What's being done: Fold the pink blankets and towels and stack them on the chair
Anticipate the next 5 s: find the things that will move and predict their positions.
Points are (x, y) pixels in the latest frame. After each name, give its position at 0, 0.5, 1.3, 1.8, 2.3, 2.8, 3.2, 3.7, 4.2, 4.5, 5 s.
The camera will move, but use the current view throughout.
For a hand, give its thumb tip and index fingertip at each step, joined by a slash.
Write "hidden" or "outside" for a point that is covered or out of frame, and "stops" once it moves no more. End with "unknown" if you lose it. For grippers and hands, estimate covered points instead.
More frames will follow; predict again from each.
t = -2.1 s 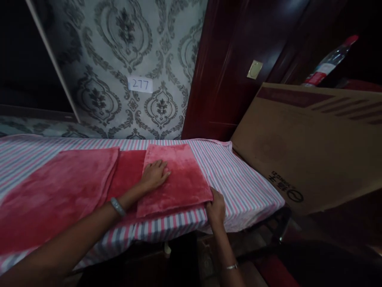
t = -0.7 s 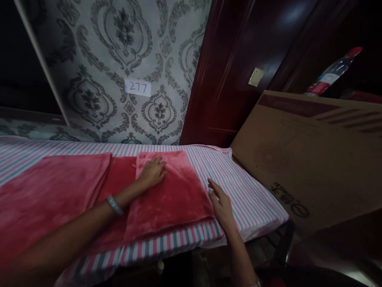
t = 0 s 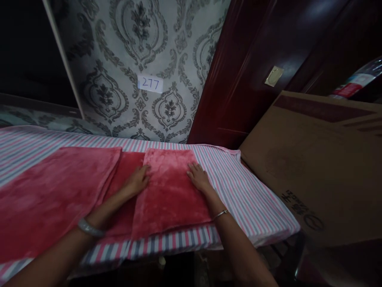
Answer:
pink fleece blanket: (122, 194) (124, 195) (120, 197) (121, 199) (118, 195) (118, 200) (119, 200) (118, 203) (114, 209) (113, 208) (109, 211)
left hand: (147, 175)/(149, 168) (170, 189)/(166, 172) (170, 161)/(166, 152) (166, 162)/(157, 155) (170, 184)/(165, 167) (169, 216)/(166, 191) (139, 239)/(146, 218) (25, 259)/(43, 234) outside outside outside
right hand: (188, 172)/(188, 165) (180, 159)/(182, 154) (180, 160)/(182, 155) (181, 161)/(182, 157) (189, 172)/(190, 164) (189, 192)/(191, 181) (190, 192)/(192, 180) (193, 191)/(193, 180) (81, 255)/(73, 230) (73, 249)/(70, 224) (57, 217)/(40, 205)

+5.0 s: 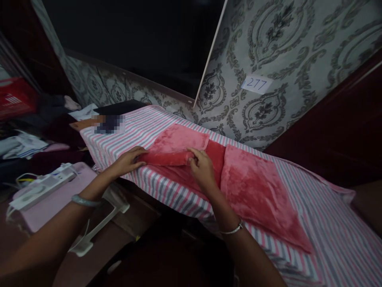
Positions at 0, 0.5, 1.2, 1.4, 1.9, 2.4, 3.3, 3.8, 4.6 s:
left hand: (147, 162)/(149, 154) (143, 155)/(147, 153) (139, 160)/(144, 159) (142, 159)/(146, 154) (184, 176)/(187, 165) (195, 186)/(198, 170) (234, 190)/(233, 186) (244, 178)/(247, 173) (228, 192)/(233, 194)
right hand: (191, 159)/(185, 148) (192, 154)/(185, 149) (191, 177)/(183, 174) (190, 179)/(181, 176) (197, 191)/(191, 182) (273, 220)/(264, 210) (281, 222)/(272, 211) (283, 217)/(275, 210) (286, 230)/(279, 221)

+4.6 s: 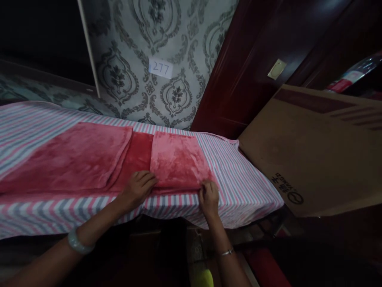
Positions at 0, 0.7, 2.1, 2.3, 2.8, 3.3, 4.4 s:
pink fleece blanket: (133, 163) (132, 162) (133, 165) (134, 166) (135, 167) (136, 166) (133, 170)
left hand: (152, 183)/(159, 182) (153, 188)/(157, 189) (167, 147)/(163, 139) (166, 145)/(162, 139) (161, 143)/(160, 138) (161, 138)/(163, 133) (155, 141)/(155, 138)
right hand: (204, 188)/(198, 185) (203, 191)/(199, 188) (153, 187)/(155, 170) (156, 186)/(156, 170) (151, 196)/(152, 177) (163, 182)/(156, 170) (143, 191)/(140, 178)

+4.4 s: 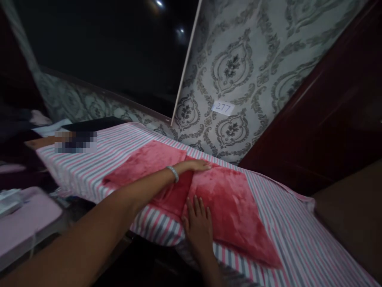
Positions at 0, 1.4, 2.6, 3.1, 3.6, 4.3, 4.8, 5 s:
pink fleece blanket: (182, 190) (184, 185) (181, 181) (202, 189) (219, 194) (225, 196) (228, 196) (216, 189)
left hand: (207, 167)/(206, 164) (123, 171)/(121, 172) (138, 172)/(135, 159) (142, 174)/(141, 160) (187, 184)/(183, 177) (203, 192)/(195, 181) (213, 194)/(206, 182) (201, 164)/(195, 155)
right hand: (186, 215)/(187, 200) (160, 195)/(161, 183) unknown

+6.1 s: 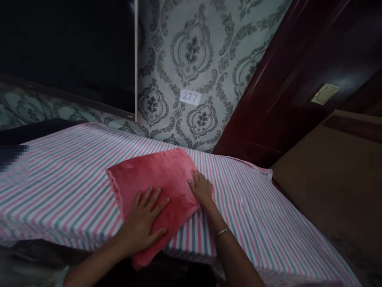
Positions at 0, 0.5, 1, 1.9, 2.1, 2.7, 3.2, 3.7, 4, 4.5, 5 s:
pink fleece blanket: (158, 191) (161, 197) (163, 200) (167, 199) (163, 199) (165, 206) (168, 205) (168, 200) (167, 204) (162, 201) (163, 197)
left hand: (165, 227)/(169, 199) (157, 203)/(158, 179) (145, 191)/(140, 174) (114, 209)/(118, 197) (125, 207)/(117, 188) (120, 192)/(121, 174) (167, 170)/(161, 158) (162, 175)/(156, 164) (162, 176)/(156, 163) (155, 185)/(153, 170) (142, 218)/(145, 193)
right hand: (188, 180)/(190, 171) (182, 163)/(184, 154) (171, 162)/(171, 157) (191, 170)/(189, 176) unknown

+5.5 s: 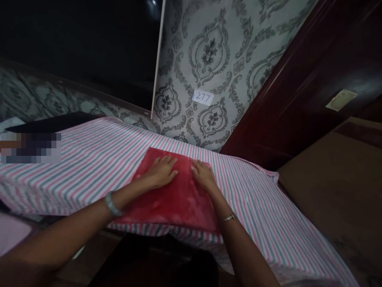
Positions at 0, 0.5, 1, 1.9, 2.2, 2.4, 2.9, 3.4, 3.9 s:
left hand: (175, 171)/(176, 160) (179, 165)/(175, 158) (178, 165)/(177, 156) (169, 222)/(186, 209) (169, 224)/(184, 208) (158, 225)/(172, 203) (161, 230)/(172, 207) (169, 197)/(175, 176) (168, 180)/(168, 167)
right hand: (193, 167)/(193, 161) (183, 162)/(183, 160) (190, 165)/(190, 159) (177, 169)/(177, 161) (165, 168)/(165, 157) (154, 168)/(154, 158) (156, 170)/(155, 161) (196, 179)/(195, 168) (196, 186)/(195, 176)

